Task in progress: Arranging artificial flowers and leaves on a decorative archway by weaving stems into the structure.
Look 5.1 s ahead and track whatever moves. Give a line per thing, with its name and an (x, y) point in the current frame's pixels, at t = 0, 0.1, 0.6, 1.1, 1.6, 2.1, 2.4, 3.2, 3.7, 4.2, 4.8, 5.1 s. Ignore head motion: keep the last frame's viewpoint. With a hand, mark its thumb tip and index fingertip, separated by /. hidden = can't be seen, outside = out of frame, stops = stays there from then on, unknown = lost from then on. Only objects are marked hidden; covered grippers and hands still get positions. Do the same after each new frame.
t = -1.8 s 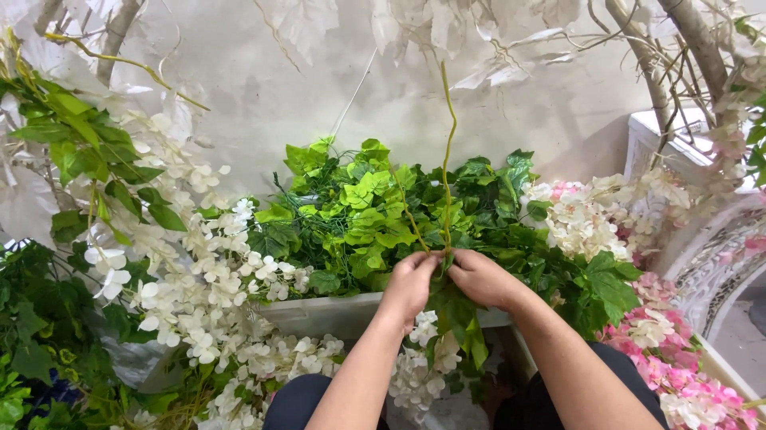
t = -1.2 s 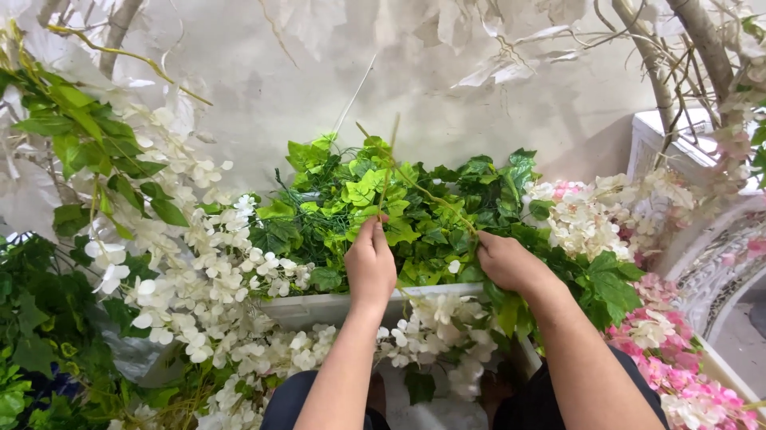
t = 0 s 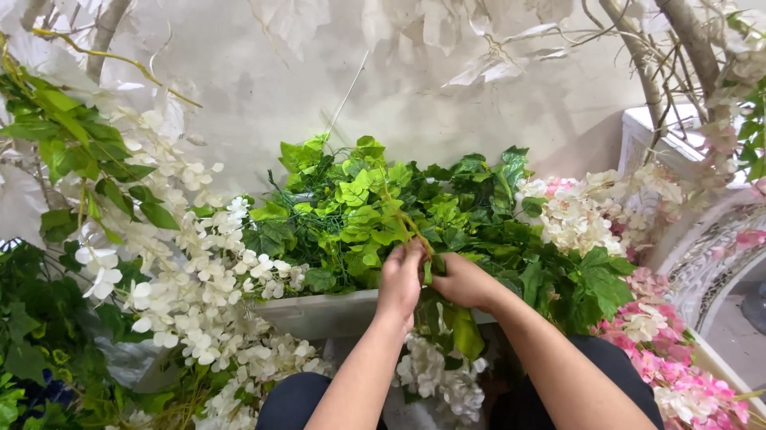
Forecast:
white wisteria sprig with thin yellow-green stems: (416, 340) (415, 344) (399, 319) (419, 348) (409, 336) (426, 321) (435, 321) (399, 323) (357, 340) (351, 324) (371, 318) (393, 321)
white wisteria sprig with lime leaf cluster: (457, 328) (456, 329) (487, 317) (456, 324) (435, 312) (460, 290) (467, 289) (452, 314) (502, 275) (507, 277) (497, 286) (497, 296)
left hand: (417, 243)/(422, 242) (426, 255)/(432, 252) (365, 222)/(375, 215) (460, 294)/(451, 284) (402, 259)/(399, 245) (420, 255)/(412, 241) (440, 271)/(439, 267) (372, 231)/(391, 241) (348, 242)/(358, 251) (365, 244)/(359, 245) (376, 234)/(391, 239) (391, 240)/(408, 237)
right hand: (424, 278)/(424, 281) (415, 269)/(415, 269) (475, 256)/(474, 252) (442, 247)/(444, 244) (417, 276)/(420, 272) (462, 229)/(451, 240) (475, 221)/(458, 230) (434, 276)/(427, 272) (513, 227)/(512, 224) (496, 226)/(499, 221) (481, 237)/(485, 212) (442, 229)/(441, 228)

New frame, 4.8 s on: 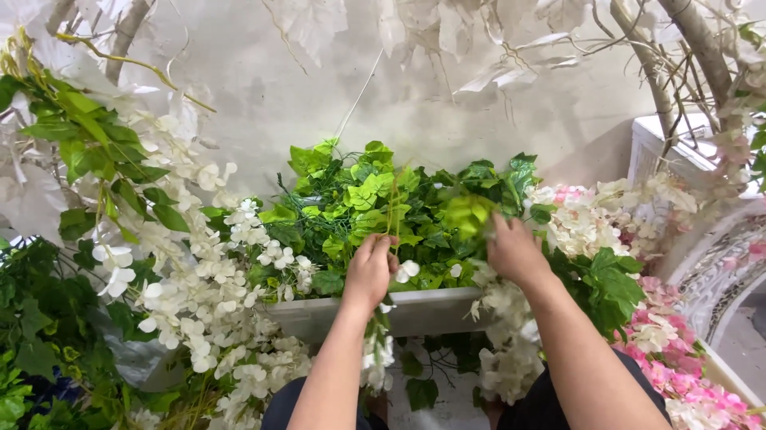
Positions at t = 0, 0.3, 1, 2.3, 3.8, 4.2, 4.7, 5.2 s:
white wisteria sprig with thin yellow-green stems: (378, 322) (400, 326) (482, 318) (438, 322) (455, 340) (445, 338) (430, 338) (409, 327)
left hand: (385, 239)/(399, 244) (399, 245)/(417, 243) (415, 247)/(430, 250) (412, 240)/(421, 238) (470, 273)/(489, 281) (454, 257)/(469, 274) (425, 241)/(449, 255) (398, 235)/(423, 247)
right hand: (488, 244)/(493, 218) (450, 235)/(449, 233) (465, 235)/(457, 230) (444, 258)/(438, 265) (479, 224)/(472, 200) (457, 234)/(446, 228) (445, 241)/(435, 233) (416, 277)/(418, 277)

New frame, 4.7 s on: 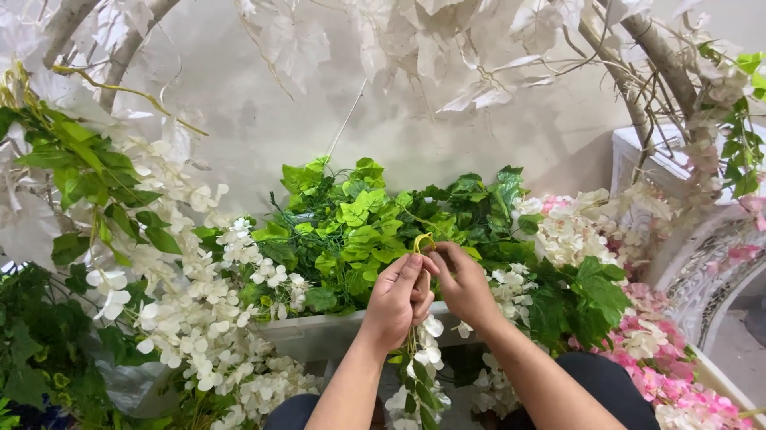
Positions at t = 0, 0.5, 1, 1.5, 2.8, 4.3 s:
white wisteria sprig with thin yellow-green stems: (423, 352) (401, 342) (403, 342) (404, 346) (414, 338) (439, 338)
left hand: (415, 257)/(438, 270) (388, 252)/(412, 262) (383, 247)/(407, 259) (381, 248)/(406, 259) (396, 252)/(418, 252) (419, 260)/(429, 253)
right hand: (435, 256)/(425, 248) (407, 292)/(410, 292) (417, 308)/(411, 298) (419, 310)/(406, 308) (442, 264)/(449, 246) (427, 266)/(420, 268)

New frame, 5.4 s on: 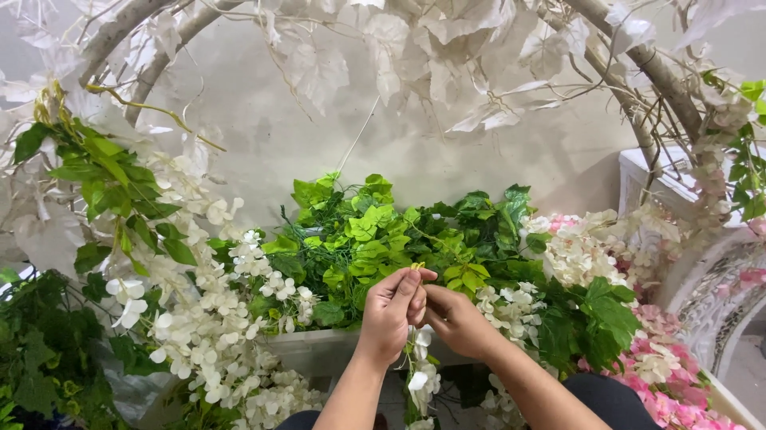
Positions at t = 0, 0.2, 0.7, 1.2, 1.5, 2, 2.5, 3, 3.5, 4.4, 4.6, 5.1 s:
white wisteria sprig with thin yellow-green stems: (420, 358) (422, 359) (438, 367) (417, 362) (413, 360) (431, 358) (449, 355) (438, 347) (446, 364) (422, 362) (442, 367) (419, 370)
left hand: (415, 275)/(436, 278) (418, 273)/(438, 279) (430, 278)/(453, 288) (413, 271)/(436, 274) (409, 268)/(430, 274) (424, 274)/(443, 269) (420, 269)/(422, 260) (422, 273)/(428, 267) (426, 273)/(445, 274) (430, 278)/(447, 301) (439, 287)/(460, 310) (428, 275)/(436, 299)
right hand: (416, 309)/(415, 315) (431, 285)/(427, 282) (442, 272)/(437, 276) (432, 292)/(437, 303) (412, 318)/(415, 328) (444, 272)/(434, 280) (443, 276)/(432, 284) (433, 287)/(418, 293) (446, 271)/(449, 244) (466, 256)/(460, 279) (453, 271)/(460, 295) (453, 272)/(455, 287)

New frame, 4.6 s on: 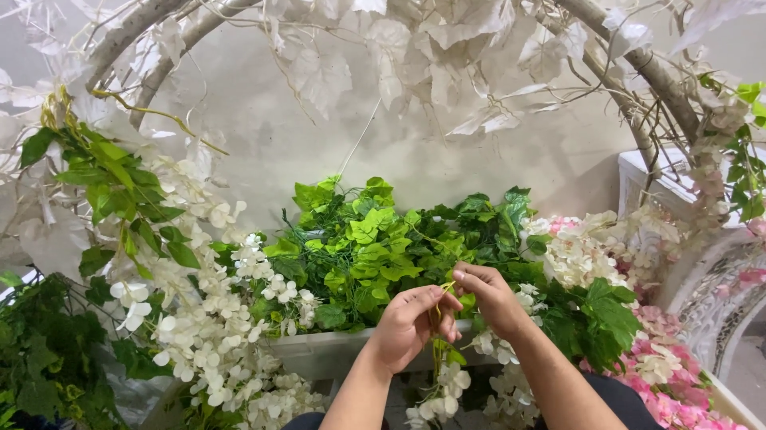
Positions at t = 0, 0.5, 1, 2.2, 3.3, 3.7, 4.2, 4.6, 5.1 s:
white wisteria sprig with thin yellow-green stems: (443, 368) (420, 371) (401, 367) (426, 374) (468, 358) (452, 357) (440, 356) stops
left hand: (439, 288)/(460, 311) (428, 276)/(437, 300) (423, 272)/(430, 278) (407, 271)/(408, 259) (444, 286)/(458, 275) (429, 279)/(434, 259) (427, 279)/(430, 269) stops
right hand: (454, 273)/(461, 296) (453, 274)/(456, 289) (455, 272)/(454, 290) (429, 300)/(432, 300) (460, 259)/(448, 255) (445, 274)/(431, 287) (453, 276)/(446, 291) (434, 306)/(426, 301) (447, 283)/(446, 291)

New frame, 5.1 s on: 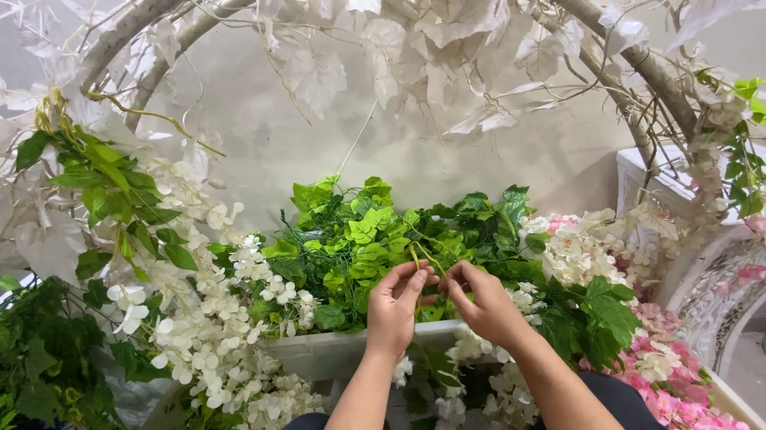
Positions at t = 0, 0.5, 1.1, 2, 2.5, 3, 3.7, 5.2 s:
white wisteria sprig with thin yellow-green stems: (440, 356) (437, 354) (433, 345) (425, 336) (440, 344) (450, 357) (413, 344) (12, 154)
left hand: (423, 275)/(427, 264) (441, 287)/(435, 273) (422, 278)/(428, 273) (385, 266)/(395, 259) (439, 286)/(445, 295) (432, 278)/(450, 269) (388, 259)/(402, 258) outside
right hand: (444, 282)/(443, 290) (455, 266)/(445, 272) (430, 299)/(426, 297) (446, 279)/(429, 277) (448, 270)/(435, 270) (440, 279)/(431, 261) (415, 268)/(408, 269) (120, 127)/(98, 84)

